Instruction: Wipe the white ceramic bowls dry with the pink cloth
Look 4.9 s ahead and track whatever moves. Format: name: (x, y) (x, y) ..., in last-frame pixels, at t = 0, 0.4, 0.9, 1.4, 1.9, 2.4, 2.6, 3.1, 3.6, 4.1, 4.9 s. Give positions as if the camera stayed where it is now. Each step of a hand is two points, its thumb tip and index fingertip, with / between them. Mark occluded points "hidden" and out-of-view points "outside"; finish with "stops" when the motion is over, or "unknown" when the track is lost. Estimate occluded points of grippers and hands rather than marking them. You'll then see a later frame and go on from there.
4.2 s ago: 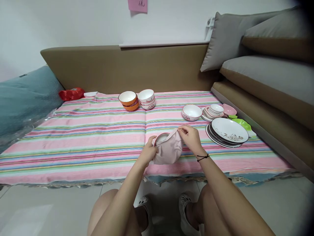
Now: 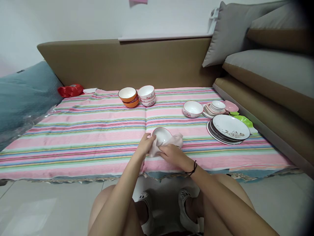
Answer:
left hand: (156, 135)/(153, 134) (150, 133)/(151, 132) (161, 138)/(160, 136) (163, 136)/(159, 137) unknown
right hand: (160, 152)/(161, 154) (164, 151)/(165, 151) (164, 140)/(166, 145) (171, 152)/(166, 151) (165, 149)/(164, 153) (163, 150)/(165, 153) (163, 145)/(164, 149) (173, 149)/(166, 146) (162, 142)/(161, 146) (167, 151)/(165, 150) (162, 155)/(161, 146)

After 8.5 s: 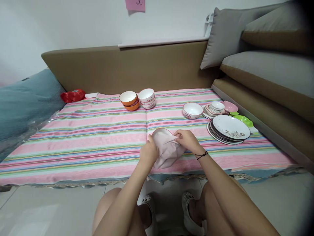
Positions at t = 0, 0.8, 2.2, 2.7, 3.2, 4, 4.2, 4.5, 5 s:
left hand: (154, 147)/(149, 136) (155, 146)/(151, 135) (155, 146)/(152, 134) (155, 141)/(152, 133) (151, 143)/(155, 135) (153, 148)/(154, 134) (153, 149)/(154, 134) (154, 149)/(154, 134) (156, 149)/(151, 146)
right hand: (177, 138)/(173, 136) (162, 145)/(163, 148) (162, 144)/(158, 144) (165, 154)/(161, 150) (166, 154)/(161, 155) (165, 152)/(164, 151) stops

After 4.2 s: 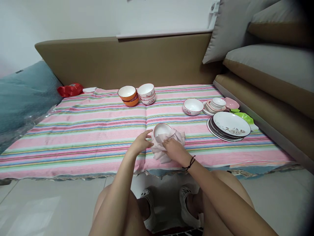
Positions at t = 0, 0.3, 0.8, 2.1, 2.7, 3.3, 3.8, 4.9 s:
left hand: (152, 145)/(153, 130) (153, 145)/(153, 130) (155, 145)/(150, 142) (153, 140)/(154, 139) (152, 140)/(151, 141) (156, 139)/(155, 130) (155, 139)/(155, 132) unknown

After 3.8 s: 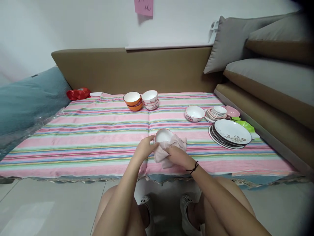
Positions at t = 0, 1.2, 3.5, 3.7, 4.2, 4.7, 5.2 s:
white ceramic bowl with red pattern: (164, 139) (166, 137) hidden (167, 137) (166, 132) (166, 129) (165, 128)

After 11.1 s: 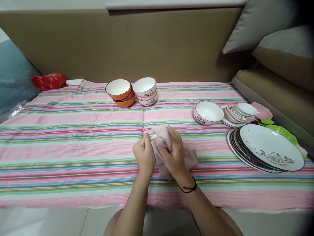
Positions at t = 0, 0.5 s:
right hand: (162, 140)/(163, 130) (159, 144)/(155, 131)

